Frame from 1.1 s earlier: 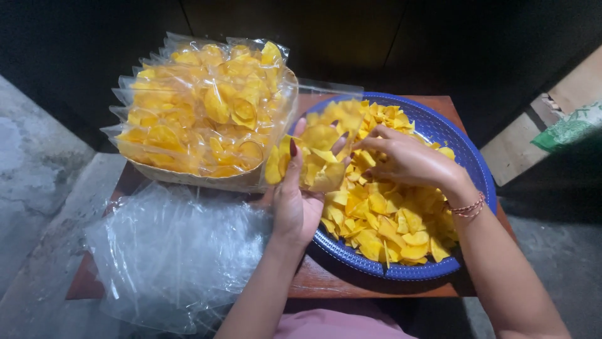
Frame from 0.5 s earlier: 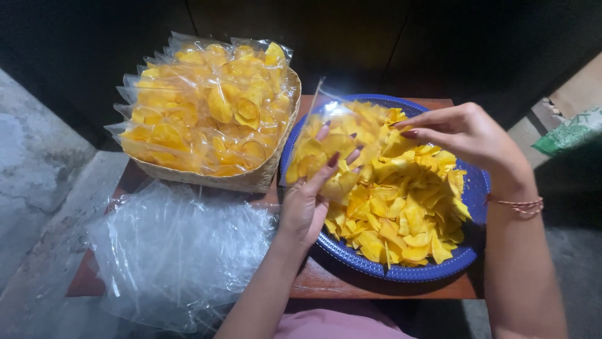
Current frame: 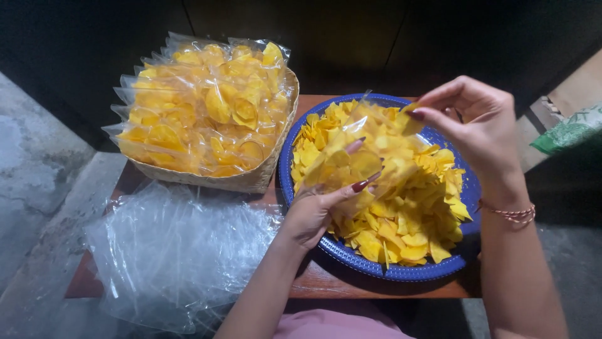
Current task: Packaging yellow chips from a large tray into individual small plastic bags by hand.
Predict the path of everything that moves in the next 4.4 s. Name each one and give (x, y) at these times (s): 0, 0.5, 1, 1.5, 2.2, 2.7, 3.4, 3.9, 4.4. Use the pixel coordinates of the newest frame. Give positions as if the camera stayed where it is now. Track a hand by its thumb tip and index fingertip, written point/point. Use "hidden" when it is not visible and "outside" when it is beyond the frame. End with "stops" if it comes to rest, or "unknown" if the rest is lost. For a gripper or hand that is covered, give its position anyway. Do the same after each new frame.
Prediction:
clear plastic bag of yellow chips: (356, 162) (356, 160) (332, 150) (347, 160) (344, 155) (364, 162) (386, 193) (378, 194) (261, 178)
single yellow chip: (409, 120) (393, 142) (431, 116) (397, 134) hidden hidden hidden hidden hidden
left hand: (359, 188)/(355, 147) (357, 187)/(352, 155) (312, 158)/(329, 132) (316, 152)/(349, 134) (301, 151)/(332, 120) (345, 166)/(349, 149) (347, 172)/(354, 156) (341, 207)/(353, 182) (233, 206)/(231, 170)
right hand: (414, 116)/(420, 102) (400, 129)/(403, 129) (440, 91)/(446, 90) (413, 127)/(415, 115) (383, 147)/(395, 107) (392, 145)/(382, 101) (413, 173)/(389, 177) (398, 188)/(383, 168) (267, 188)/(233, 131)

